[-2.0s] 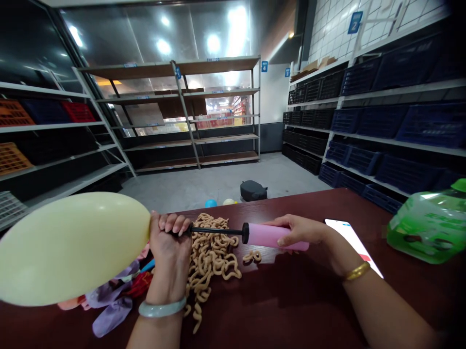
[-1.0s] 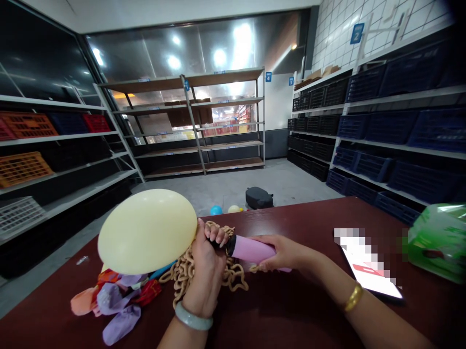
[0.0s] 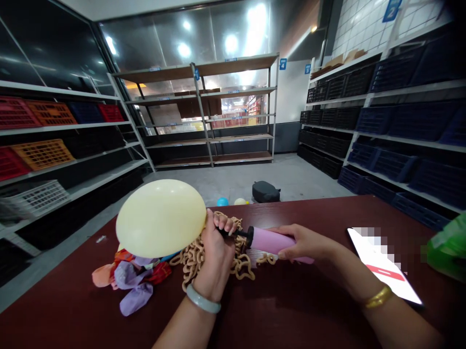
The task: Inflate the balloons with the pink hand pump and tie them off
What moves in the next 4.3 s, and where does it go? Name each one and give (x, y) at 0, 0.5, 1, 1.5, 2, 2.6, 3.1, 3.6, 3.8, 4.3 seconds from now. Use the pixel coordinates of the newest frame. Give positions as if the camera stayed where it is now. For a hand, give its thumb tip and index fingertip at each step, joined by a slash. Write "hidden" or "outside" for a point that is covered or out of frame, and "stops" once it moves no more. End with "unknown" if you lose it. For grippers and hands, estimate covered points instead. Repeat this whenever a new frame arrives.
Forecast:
pale yellow inflated balloon: (161, 218) (147, 217) (141, 224) (159, 215) (113, 223) (154, 216) (109, 227) (151, 224) (169, 215) (115, 223)
pink hand pump: (267, 240) (267, 242) (274, 239) (262, 242) (279, 239) (256, 244) (282, 238) (260, 243) (262, 244) (278, 237)
left hand: (210, 208)/(216, 224) (201, 205)/(205, 222) (196, 207)/(199, 223) (212, 208)/(215, 225) (183, 207)/(185, 224) (210, 207)/(214, 224) (182, 205)/(184, 222) (216, 211)/(220, 227) (215, 210)/(216, 225) (186, 206)/(188, 223)
right hand: (280, 260)/(261, 233) (279, 259)/(262, 236) (289, 256)/(269, 230) (276, 260)/(260, 233) (295, 255)/(274, 231) (269, 262)/(253, 235) (300, 254)/(277, 229) (271, 262)/(256, 233) (276, 260)/(259, 236) (293, 253)/(273, 228)

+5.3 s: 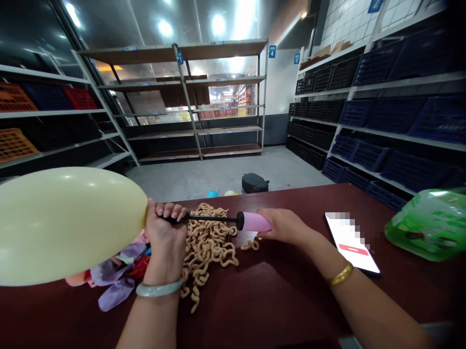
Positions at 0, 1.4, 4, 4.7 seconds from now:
pale yellow inflated balloon: (66, 225) (124, 214) (278, 165) (278, 169)
pink hand pump: (253, 222) (251, 232) (304, 235) (304, 235)
left hand: (157, 197)/(162, 215) (194, 200)/(201, 210) (256, 226)/(256, 227) (257, 223)/(253, 225)
right hand: (258, 236)/(258, 221) (251, 236)/(238, 217) unknown

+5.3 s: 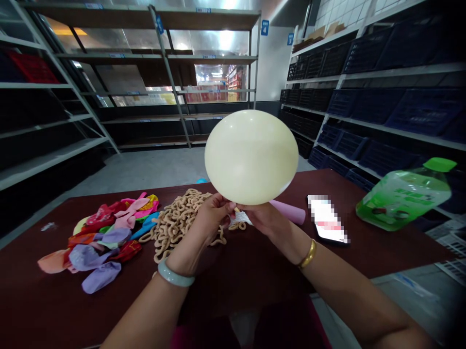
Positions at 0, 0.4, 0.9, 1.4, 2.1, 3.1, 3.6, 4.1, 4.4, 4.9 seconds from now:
pale yellow inflated balloon: (251, 157) (246, 154) (154, 135) (160, 131) (174, 140) (230, 161) (206, 135) (196, 147) (202, 141) (201, 150)
tan curly tie: hidden hidden hidden hidden (212, 186) (198, 192) (215, 184) (221, 185) (207, 184) (201, 189)
left hand: (239, 203)/(235, 205) (240, 212)/(239, 213) (187, 180)/(186, 181) (186, 182)/(186, 185) (194, 183)/(195, 186) (219, 196)/(215, 199) (223, 186)/(216, 186) (209, 182)/(205, 182) (206, 179)/(206, 187) (202, 185)/(206, 185)

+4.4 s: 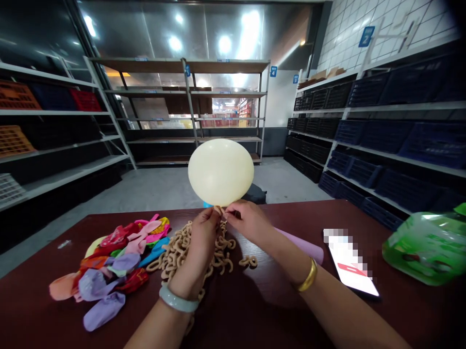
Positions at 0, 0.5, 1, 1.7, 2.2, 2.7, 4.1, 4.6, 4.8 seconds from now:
pale yellow inflated balloon: (221, 172) (220, 181) (211, 183) (208, 175) (209, 174) (205, 177) (200, 170) (208, 177) (204, 170)
left hand: (222, 209)/(221, 216) (218, 215)/(221, 214) (218, 218)/(224, 217) (219, 217)/(223, 218) (218, 217)/(221, 220) (218, 220)/(221, 222) (217, 220)/(220, 221) (216, 214)/(217, 214) (216, 214)/(218, 217)

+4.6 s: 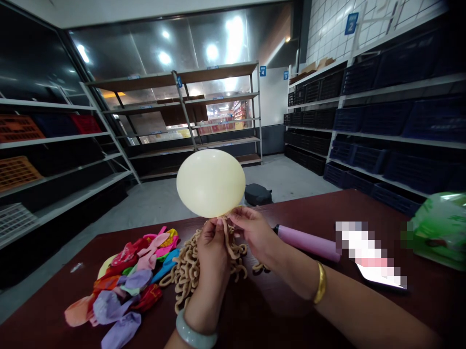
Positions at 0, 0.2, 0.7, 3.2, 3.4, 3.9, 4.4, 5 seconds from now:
pink hand pump: (299, 240) (299, 240) (299, 240) (299, 240) (299, 240) (299, 240) (299, 240) (269, 242)
bright yellow printed balloon: (170, 238) (170, 238) (170, 238) (154, 224) (169, 212) (228, 210) (230, 221) (203, 223)
tan curly tie: (225, 227) (224, 225) (238, 223) hidden hidden hidden hidden hidden
left hand: (223, 220)/(224, 220) (223, 220)/(226, 223) (236, 223)/(238, 232) (205, 226)/(206, 219) (184, 227)/(167, 219) (235, 221)/(241, 225) (225, 220)/(227, 216) (204, 219)/(204, 211)
right hand: (228, 214)/(230, 217) (225, 217)/(227, 220) (238, 208)/(241, 212) (178, 220)/(186, 215) (178, 201)/(185, 204) (231, 200)/(233, 195) (273, 218)/(272, 209) (265, 249)/(260, 226)

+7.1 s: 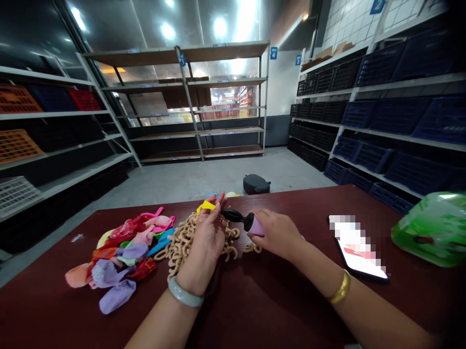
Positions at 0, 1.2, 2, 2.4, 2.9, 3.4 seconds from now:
pink hand pump: (257, 226) (260, 227) (245, 224) (248, 222) (250, 223) (245, 225)
bright yellow printed balloon: (206, 207) (213, 207) (164, 202) (166, 201) (179, 194) (173, 195)
left hand: (222, 205)/(216, 196) (227, 206)/(230, 203) (184, 194)/(183, 194) (173, 193)/(186, 192) (205, 198)/(208, 199) (205, 198)/(207, 202)

